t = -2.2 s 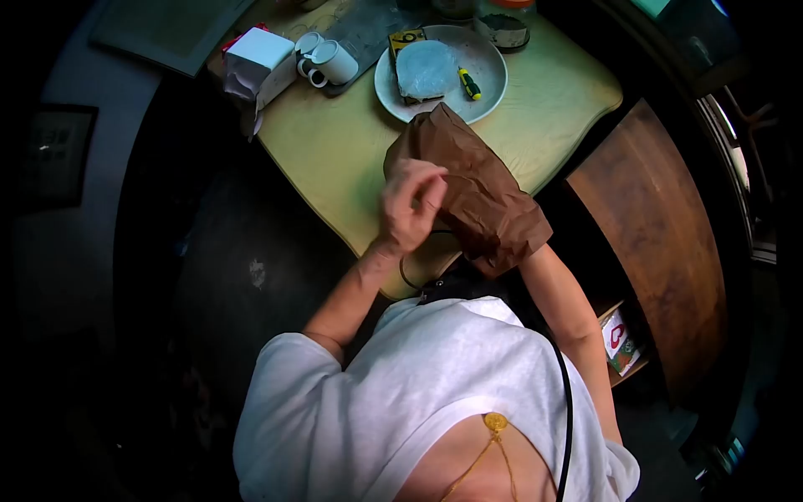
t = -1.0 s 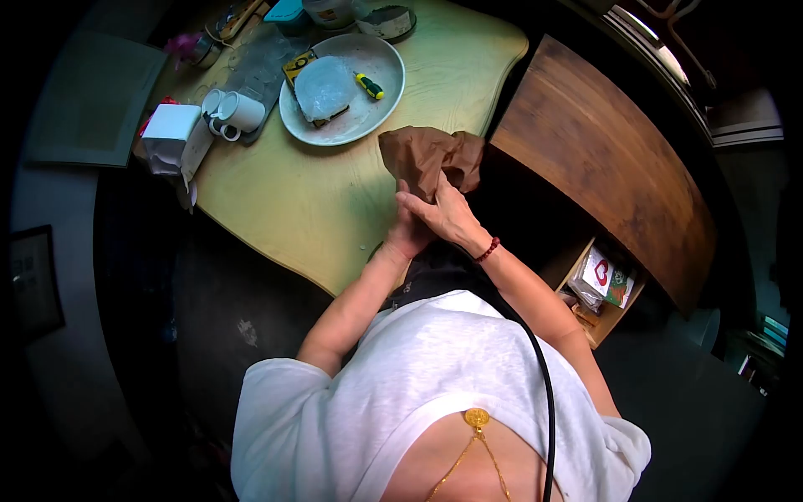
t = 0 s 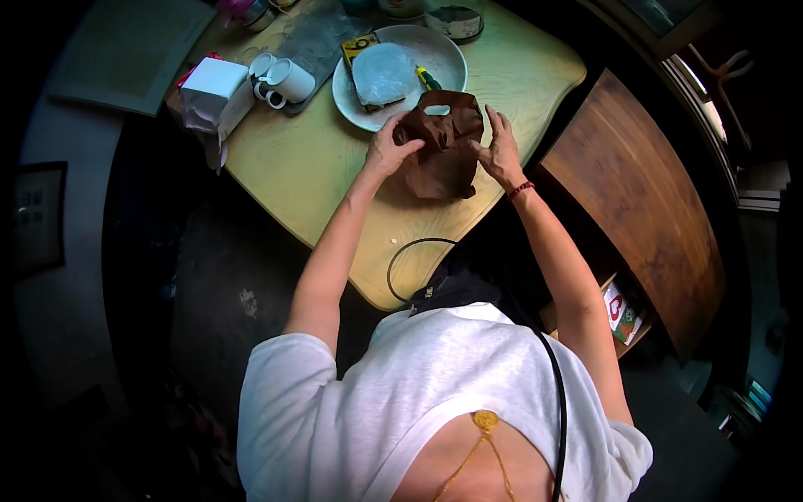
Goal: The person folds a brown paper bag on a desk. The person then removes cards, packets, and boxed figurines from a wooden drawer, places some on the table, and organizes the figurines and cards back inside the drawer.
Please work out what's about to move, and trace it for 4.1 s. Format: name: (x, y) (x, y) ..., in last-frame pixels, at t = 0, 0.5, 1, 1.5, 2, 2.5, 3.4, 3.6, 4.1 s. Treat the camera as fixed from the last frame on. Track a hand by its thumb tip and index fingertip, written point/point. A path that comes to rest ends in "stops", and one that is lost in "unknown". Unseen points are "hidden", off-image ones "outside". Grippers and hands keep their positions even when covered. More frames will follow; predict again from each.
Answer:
brown paper bag: (442, 144) (412, 155) (409, 208) (406, 213) (420, 210) (425, 199) (424, 178) (424, 179) (420, 171)
left hand: (421, 140)/(408, 111) (344, 134)/(354, 138) (350, 248)/(355, 245) (358, 261)/(364, 257) (390, 212)/(401, 190) (364, 223)/(382, 196) (401, 230)/(404, 204) (394, 218)/(395, 208) (374, 167)/(370, 169)
right hand: (472, 140)/(491, 109) (477, 124)/(477, 131) (476, 213)/(466, 204) (447, 153)/(448, 160) (422, 187)/(411, 164) (484, 205)/(466, 180) (465, 218)/(453, 187) (468, 218)/(458, 190) (459, 148)/(464, 150)

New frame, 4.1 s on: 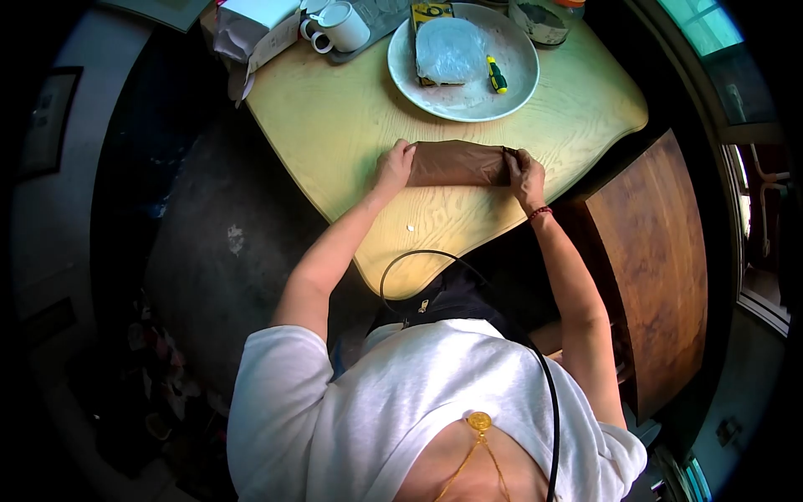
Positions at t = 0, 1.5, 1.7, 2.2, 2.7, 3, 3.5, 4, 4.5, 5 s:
brown paper bag: (459, 164) (461, 178) (461, 178) (461, 178) (461, 178) (461, 178) (461, 178) (461, 178) (467, 176) (470, 177)
wrapped pack of red heart cards: hidden (596, 352) (593, 349) (598, 355) (594, 350) (602, 382) (613, 381) (473, 291) (365, 228) (359, 183)
left hand: (414, 147)/(408, 148) (532, 227)/(531, 208) (580, 325)/(578, 319) (591, 358)/(586, 341) (598, 348)/(589, 326) (603, 387)/(606, 341) (585, 397)/(622, 360) (462, 318)/(446, 271) (359, 237)/(351, 211) (423, 191)/(417, 162)
right hand: (508, 155)/(511, 158) (586, 373)/(589, 375) (594, 370)/(582, 366) (596, 362)/(578, 364) (598, 362)/(588, 354) (600, 398)/(596, 380) (617, 406)/(619, 367) (492, 303)/(496, 256) (487, 212)/(484, 197) (478, 204)/(480, 186)

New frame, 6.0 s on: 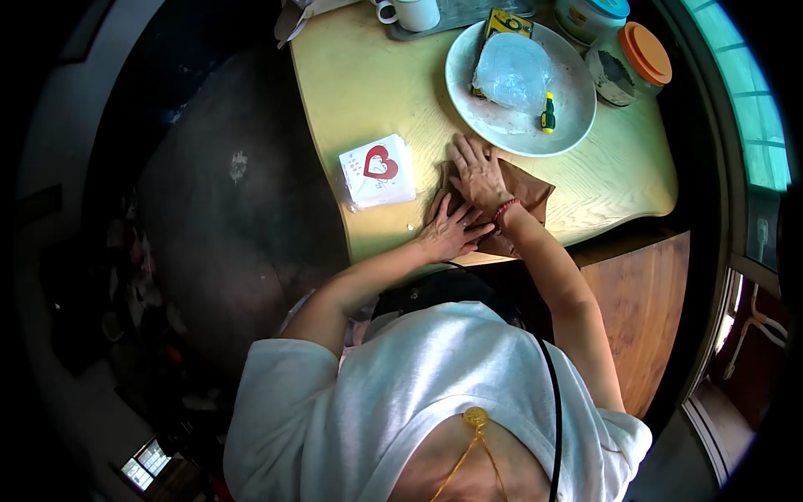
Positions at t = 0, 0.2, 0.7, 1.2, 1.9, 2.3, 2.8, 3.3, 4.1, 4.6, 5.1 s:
brown paper bag: (499, 205) (501, 205) (493, 203) (496, 200) (500, 202) (507, 188) (508, 186) (511, 179) (522, 174) (494, 199) (469, 172)
wrapped pack of red heart cards: (378, 172) (378, 172) (378, 172) (378, 172) (378, 172) (378, 172) (378, 172) (378, 172) (378, 172) (385, 170) (399, 169)
left hand: (477, 251)/(489, 230) (475, 253)/(489, 229) (454, 231)/(466, 220) (447, 196)/(447, 186) (460, 215)/(469, 203) (468, 170)/(466, 162) (495, 204)/(507, 179) (497, 198)/(507, 166) (492, 215)/(503, 182) (385, 185)/(344, 154) (387, 166)/(381, 155)
right hand: (455, 175)/(455, 144) (451, 202)/(440, 172) (522, 252)/(520, 227) (539, 229)/(543, 229) (527, 241)/(528, 227) (544, 198)/(548, 198) (503, 206)/(517, 179) (510, 196)/(540, 171) (514, 233)/(538, 221) (508, 200)/(524, 191) (414, 173)/(433, 158)

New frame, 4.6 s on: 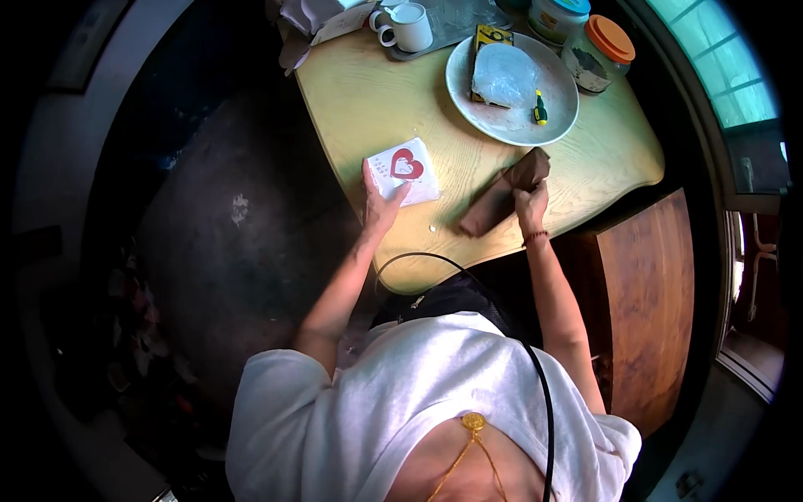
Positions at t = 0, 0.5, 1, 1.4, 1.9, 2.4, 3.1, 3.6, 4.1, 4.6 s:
brown paper bag: (504, 193) (483, 172) stops
wrapped pack of red heart cards: (404, 173) (417, 171) (426, 184) (421, 172) (436, 164) stops
green Christmas cards: hidden hidden hidden hidden (583, 404) (583, 404) (584, 401) (590, 397) stops
slim gold packets: hidden hidden hidden hidden (546, 401) (546, 401) (560, 405) (570, 409) (548, 405) (548, 405)
left hand: (406, 186)/(364, 162) (407, 168)/(397, 163) (424, 215)/(399, 177) (417, 187)/(411, 163) (428, 165)/(425, 167) (550, 273)/(551, 258) (584, 398)/(576, 393) (587, 391)/(584, 386) stops
right hand: (518, 188)/(531, 179) (436, 166)/(450, 153) (442, 198)/(449, 163) (445, 190)/(462, 154) (550, 335)/(559, 326) (571, 416)/(564, 413) (563, 405)/(566, 403) (568, 414)/(569, 407) (573, 405)/(569, 398) (581, 394)/(580, 389)

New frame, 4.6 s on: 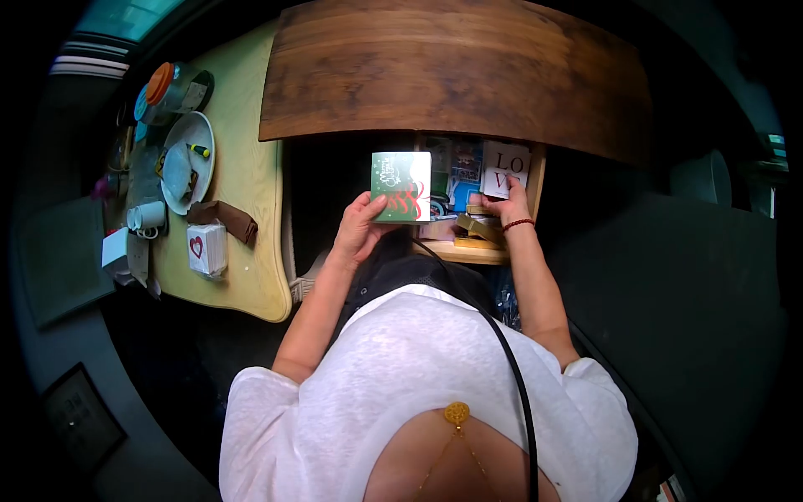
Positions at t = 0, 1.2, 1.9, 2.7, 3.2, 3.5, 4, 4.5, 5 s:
green Christmas cards: (400, 187) (273, 260) (217, 289) (225, 283) (222, 282) hidden hidden hidden hidden
white LOVE cards: (506, 171) (330, 223) (228, 277) (241, 287) (238, 287) (201, 289) (190, 250) stops
left hand: (382, 196)/(392, 191) (277, 277)/(272, 255) (226, 297)/(228, 280) (247, 295)/(212, 290) (248, 293)/(221, 283) (190, 297)/(194, 284) (180, 256)/(191, 252) (191, 247)/(192, 246) (351, 217)/(350, 211)
right hand: (507, 173)/(501, 172) (327, 232)/(335, 220) (225, 286)/(229, 272) (244, 293)/(233, 253) (216, 277)/(222, 261) (189, 262)/(194, 248) (266, 252)/(271, 244) (467, 186)/(475, 183) (459, 173)/(467, 169)

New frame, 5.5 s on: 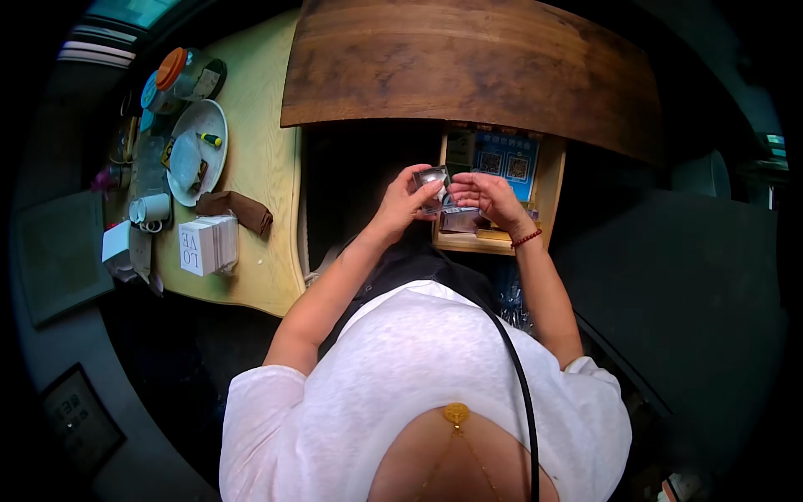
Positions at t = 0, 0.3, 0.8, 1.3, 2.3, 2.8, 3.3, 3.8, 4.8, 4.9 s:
clear box with white figurine: (433, 187) (390, 205) (389, 208) (394, 202) (396, 199) (398, 201) (404, 200) (448, 198) (280, 259) (271, 262)
flat shiny purple packet: (459, 222) (459, 222) (459, 222) (459, 222) (472, 174) (461, 156) (461, 156) (461, 156) hidden hidden
left hand: (436, 182)/(432, 169) (388, 196)/(390, 193) (388, 196)/(389, 198) (394, 190)/(394, 194) (396, 188)/(397, 190) (396, 189)/(398, 194) (403, 187)/(404, 192) (452, 192)/(450, 193) (271, 257)/(281, 255) (263, 260)/(271, 257)
right hand: (473, 176)/(457, 177) (504, 126)/(496, 123) (501, 134)/(492, 131) (500, 234)/(505, 196) (475, 168)/(472, 174) (476, 161)/(483, 160) (501, 233)/(505, 207) (503, 236)/(504, 205) (506, 224)/(500, 210) (495, 220)/(484, 204)

